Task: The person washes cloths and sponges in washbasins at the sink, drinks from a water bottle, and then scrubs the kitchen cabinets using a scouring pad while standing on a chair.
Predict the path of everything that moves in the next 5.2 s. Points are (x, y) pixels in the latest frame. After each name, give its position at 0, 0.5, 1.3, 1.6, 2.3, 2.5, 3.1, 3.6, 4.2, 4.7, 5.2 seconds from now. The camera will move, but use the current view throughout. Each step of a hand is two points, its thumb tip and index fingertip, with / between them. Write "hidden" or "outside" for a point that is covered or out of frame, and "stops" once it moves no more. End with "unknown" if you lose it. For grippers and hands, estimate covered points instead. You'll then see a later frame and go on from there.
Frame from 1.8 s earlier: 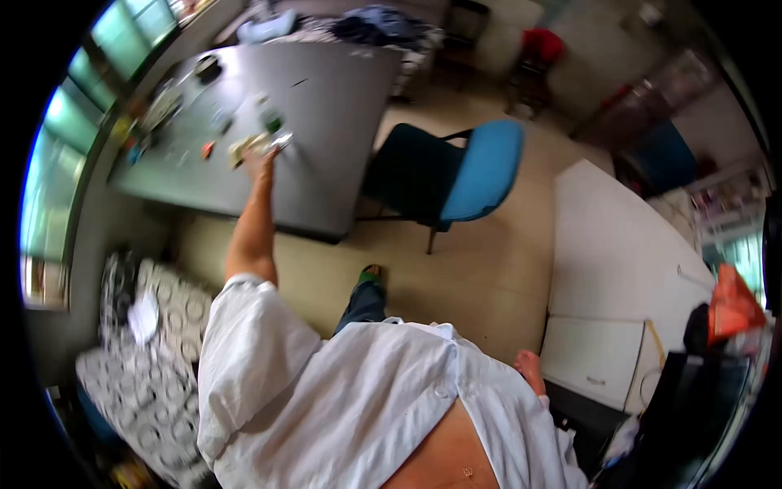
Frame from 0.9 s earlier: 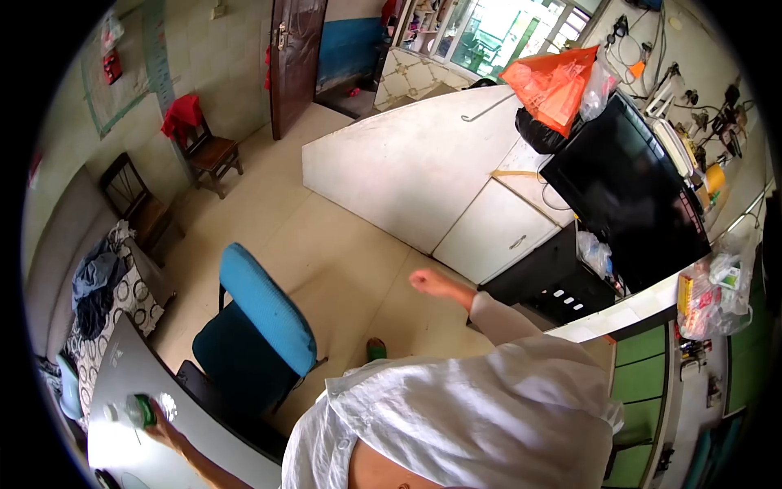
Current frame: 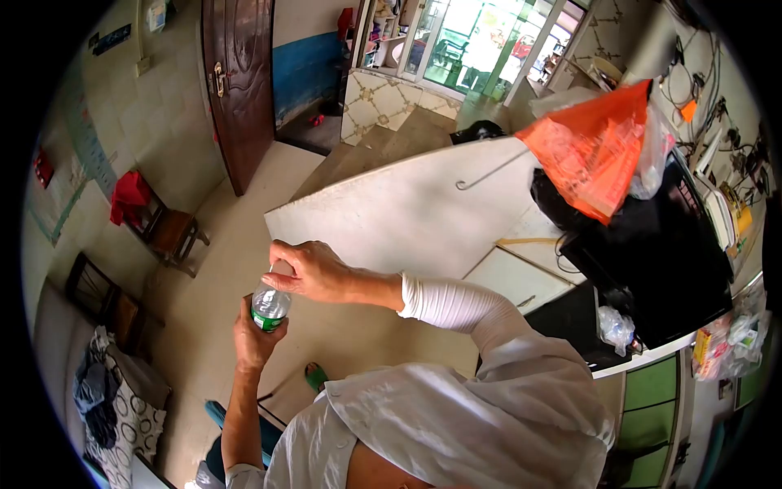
clear plastic water bottle with green label: (269, 309) (239, 212) (317, 120) (304, 78) (283, 41) (287, 34) (294, 30) (285, 26) (277, 23) stops
white bottle cap: (282, 269) (237, 156) (338, 12) (359, 89) hidden hidden hidden hidden hidden hidden hidden
left hand: (282, 320)/(257, 298) (245, 232)/(245, 204) (310, 139)/(327, 115) (302, 96)/(317, 68) (302, 45)/(302, 27) (304, 30)/(303, 20) (304, 10)/(301, 6) (298, 12)/(293, 6) (294, 11)/(289, 0) stops
right hand: (268, 282)/(281, 265) (245, 181)/(244, 165) (369, 57)/(366, 49) (379, 132)/(381, 116) (416, 275)/(425, 272) (420, 300)/(431, 300) (414, 302)/(424, 300) stops

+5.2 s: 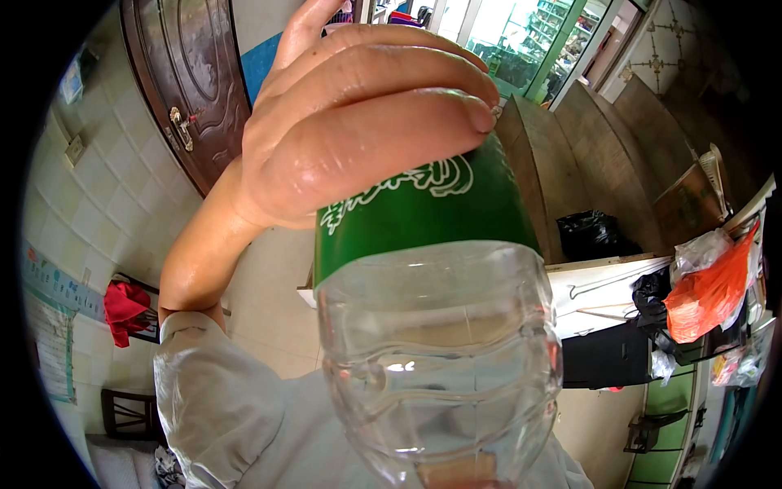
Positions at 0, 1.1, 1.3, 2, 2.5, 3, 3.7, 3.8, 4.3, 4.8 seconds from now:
clear plastic water bottle with green label: (430, 267) (426, 256) (423, 257) (403, 252) (369, 297) (412, 312) (527, 462) (528, 483) outside outside
white bottle cap: hidden hidden hidden (538, 257) (424, 283) (462, 318) hidden hidden hidden outside
left hand: (477, 158)/(516, 132) (483, 128)/(505, 107) (446, 123)/(458, 106) (393, 298)/(420, 224) (345, 327)/(387, 286) (389, 336)/(409, 301) (512, 483)/(537, 464) outside/(544, 486) outside outside
right hand: (507, 388)/(513, 382) (506, 387)/(512, 381) (506, 386)/(512, 380) (532, 272)/(541, 238) (435, 306)/(416, 276) (455, 327)/(467, 311) outside outside outside outside

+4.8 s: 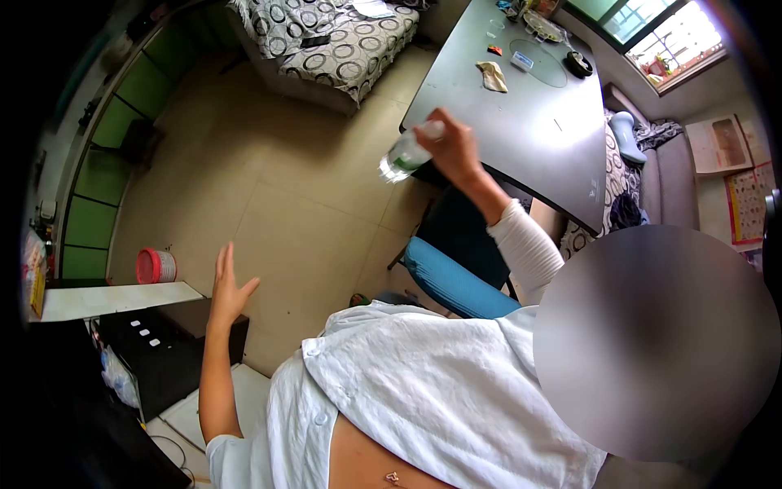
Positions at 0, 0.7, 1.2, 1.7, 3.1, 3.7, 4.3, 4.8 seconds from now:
clear plastic water bottle with green label: (407, 153) (483, 105) stops
white bottle cap: (434, 130) (503, 89) hidden hidden hidden hidden hidden hidden
left hand: (255, 284)/(229, 244) (183, 195)/(166, 190) (163, 28)/(152, 17) (92, 142)/(87, 146) (128, 194)/(129, 196) (127, 134)/(127, 135) (133, 106)/(132, 106) (145, 70)/(146, 73)
right hand: (420, 127)/(436, 119) (504, 92)/(518, 75) (148, 59)/(145, 77) (117, 84)/(118, 91) (197, 62)/(199, 62) (213, 38)/(215, 39) (204, 2)/(205, 3) outside

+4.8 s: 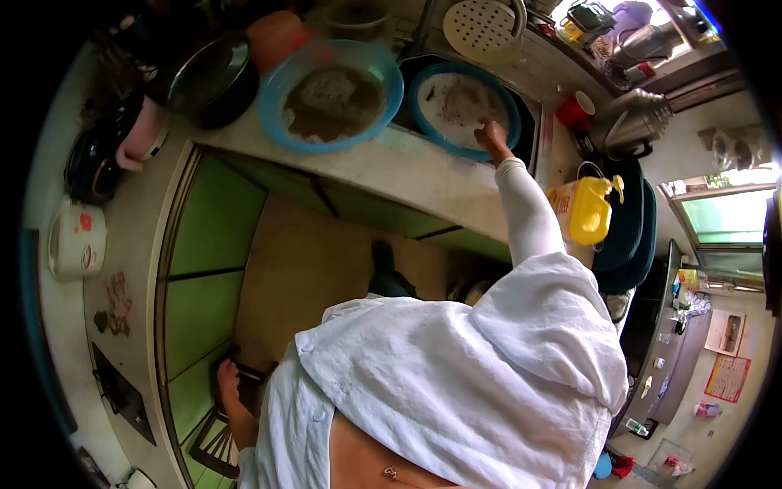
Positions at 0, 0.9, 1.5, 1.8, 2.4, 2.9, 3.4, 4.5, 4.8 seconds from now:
steel wool scouring pad: (101, 322) (101, 322) (101, 322) (101, 322) (100, 325) (84, 307) (165, 130) (406, 75) (427, 80)
left hand: (233, 364)/(230, 358) (243, 317)/(241, 315) (169, 373)/(167, 371) (113, 342)/(105, 345) (104, 322)/(99, 324) (80, 307)/(79, 310) (147, 138)/(158, 132) (401, 60)/(417, 72) (425, 68)/(435, 77)
right hand: (473, 127)/(479, 118) (445, 137)/(443, 135) (418, 127)/(421, 121) (402, 122)/(408, 115) (437, 78)/(444, 68) (304, 36)/(309, 36) (380, 48)/(379, 40) (622, 175)/(615, 192) (621, 177)/(617, 195)

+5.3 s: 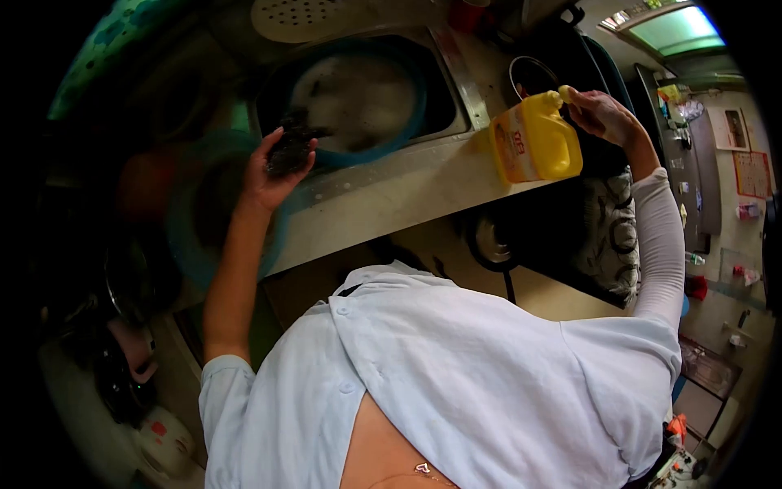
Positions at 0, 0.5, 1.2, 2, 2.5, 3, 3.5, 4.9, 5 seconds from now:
steel wool scouring pad: (291, 145) (291, 154) (293, 173) (265, 150) (270, 128) (245, 150) (219, 177) (198, 227) (196, 232)
left hand: (281, 131)/(296, 128) (280, 138)/(295, 134) (276, 160)/(299, 154) (252, 142)/(277, 117) (252, 117)/(269, 109) (228, 139)/(244, 131) (199, 171)/(214, 159) (177, 224)/(188, 205) (175, 229)/(185, 209)
right hand: (572, 88)/(579, 114) (572, 88)/(576, 113) (552, 54)/(549, 77) (253, 169)/(256, 122) (358, 102)/(363, 83) (406, 80)/(414, 60) (414, 78)/(415, 80) (444, 83)/(444, 78) (442, 84)/(444, 80)

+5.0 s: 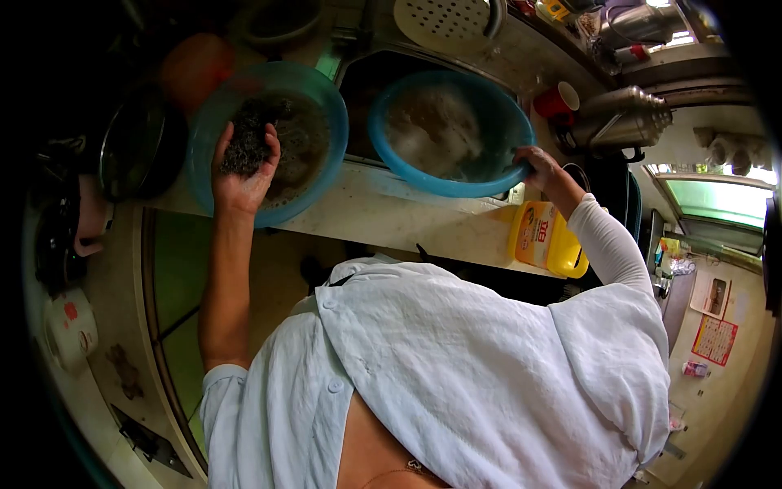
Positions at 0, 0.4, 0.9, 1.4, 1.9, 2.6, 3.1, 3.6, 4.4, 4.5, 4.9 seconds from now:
steel wool scouring pad: (248, 142) (208, 182) (197, 191) (206, 183) (203, 186) (218, 173) (234, 169) (239, 176) (204, 194) (199, 201) (216, 177)
dark blue plastic washbasin: (451, 133) (484, 136) (487, 124) (498, 96) (419, 95) (411, 101) stops
left hand: (232, 124)/(253, 113) (189, 172)/(209, 159) (179, 185)/(196, 170) (188, 175)/(208, 157) (185, 179)/(202, 162) (201, 163)/(221, 148) (218, 156)/(236, 148) (225, 160)/(241, 153) (187, 185)/(203, 172) (181, 193)/(198, 179) (198, 169)/(216, 156)
right hand: (513, 154)/(515, 152) (548, 141)/(545, 143) (542, 108)/(542, 110) (533, 85)/(532, 64) (482, 94)/(488, 91) (454, 151)/(455, 149) (424, 171)/(424, 164) (441, 177)/(439, 170) (310, 28)/(327, 14) (298, 35)/(315, 14) (437, 69)/(434, 67)

